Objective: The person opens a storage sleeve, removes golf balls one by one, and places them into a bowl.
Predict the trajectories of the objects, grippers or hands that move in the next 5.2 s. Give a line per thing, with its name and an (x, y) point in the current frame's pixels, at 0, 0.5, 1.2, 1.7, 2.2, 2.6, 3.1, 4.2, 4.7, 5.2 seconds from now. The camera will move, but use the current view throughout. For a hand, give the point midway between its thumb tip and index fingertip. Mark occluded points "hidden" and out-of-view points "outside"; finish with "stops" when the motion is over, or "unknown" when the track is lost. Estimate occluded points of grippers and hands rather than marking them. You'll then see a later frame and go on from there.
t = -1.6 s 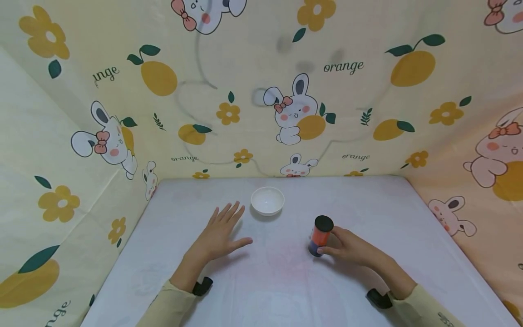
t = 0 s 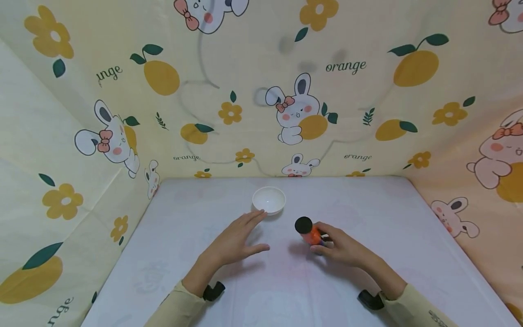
clear plastic storage sleeve: (311, 235) (309, 235) (302, 239) stops
black round sleeve cap: (303, 225) (293, 228) (284, 233) (281, 237) (279, 239) (280, 240) (278, 240) stops
orange golf ball: (308, 232) (302, 232) (293, 236) (290, 238) (289, 240) (291, 240) (290, 241) (289, 237) stops
orange golf ball: (314, 237) (311, 236) (305, 239) (302, 241) (301, 242) (302, 243) (301, 242) stops
left hand: (273, 230) (277, 232) (284, 236) (285, 238) (284, 241) (286, 243) (287, 242) (285, 238) stops
right hand: (314, 241) (310, 239) (305, 241) stops

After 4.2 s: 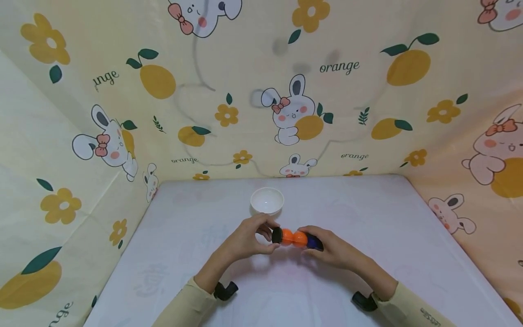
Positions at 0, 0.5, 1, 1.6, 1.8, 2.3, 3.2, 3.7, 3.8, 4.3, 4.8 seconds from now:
black round sleeve cap: (277, 235) (275, 236) (274, 237) (278, 232) (278, 234) (277, 234) (269, 227) (264, 233) (264, 234) (260, 241) (256, 243)
left hand: (283, 238) (283, 237) (283, 238) (285, 234) (286, 236) (284, 236) (275, 227) (270, 234) (269, 235) (266, 241) (262, 243)

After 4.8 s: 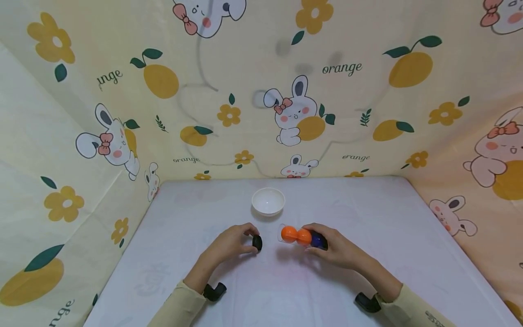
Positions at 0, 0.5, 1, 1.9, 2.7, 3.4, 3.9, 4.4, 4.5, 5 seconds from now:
left hand: (263, 243) (262, 239) (278, 232) (284, 234) stops

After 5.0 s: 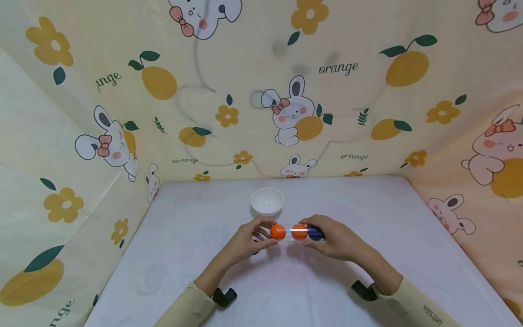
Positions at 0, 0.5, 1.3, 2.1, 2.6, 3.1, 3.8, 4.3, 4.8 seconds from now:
orange golf ball: (278, 232) (277, 230) (264, 215) (263, 205) (268, 206) stops
left hand: (282, 232) (281, 230) (268, 215) (268, 206) (263, 208) (265, 220) (276, 231) (279, 234) (280, 236)

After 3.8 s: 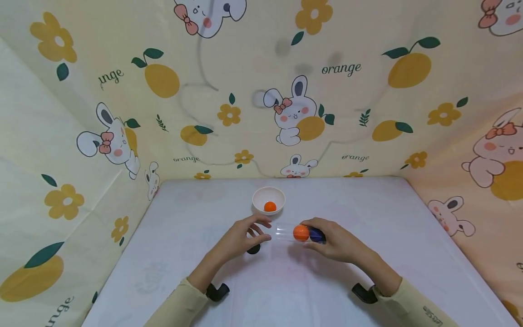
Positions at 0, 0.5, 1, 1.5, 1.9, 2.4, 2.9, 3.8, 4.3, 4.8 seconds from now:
orange golf ball: (301, 233) (299, 235) (300, 235) (299, 235) (300, 235) (294, 236) (276, 234) (270, 223) (263, 210) (261, 202)
dark blue golf ball: (315, 235) (314, 235) (314, 237) (314, 237) (314, 237) (311, 237) (292, 235) (292, 229) (294, 231) (294, 234)
left hand: (277, 231) (280, 233) (281, 236) (281, 236) (281, 236) (282, 236) (281, 235) (274, 224) (268, 211) (266, 204)

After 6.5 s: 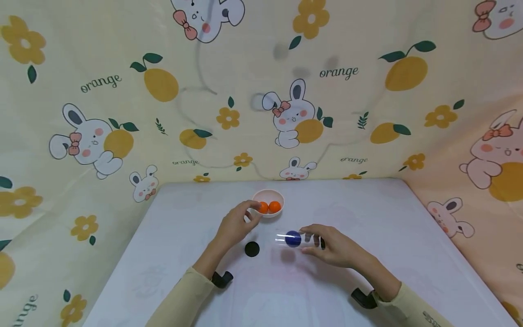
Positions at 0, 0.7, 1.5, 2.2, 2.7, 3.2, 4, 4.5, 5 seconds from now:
dark blue golf ball: (293, 239) (293, 237) (294, 236) (292, 238) (279, 237) (275, 236) (269, 230) (266, 221) (265, 214)
left hand: (266, 212) (272, 225) (281, 236) (281, 238) (281, 237) (280, 236) (275, 230) (271, 222) (270, 214)

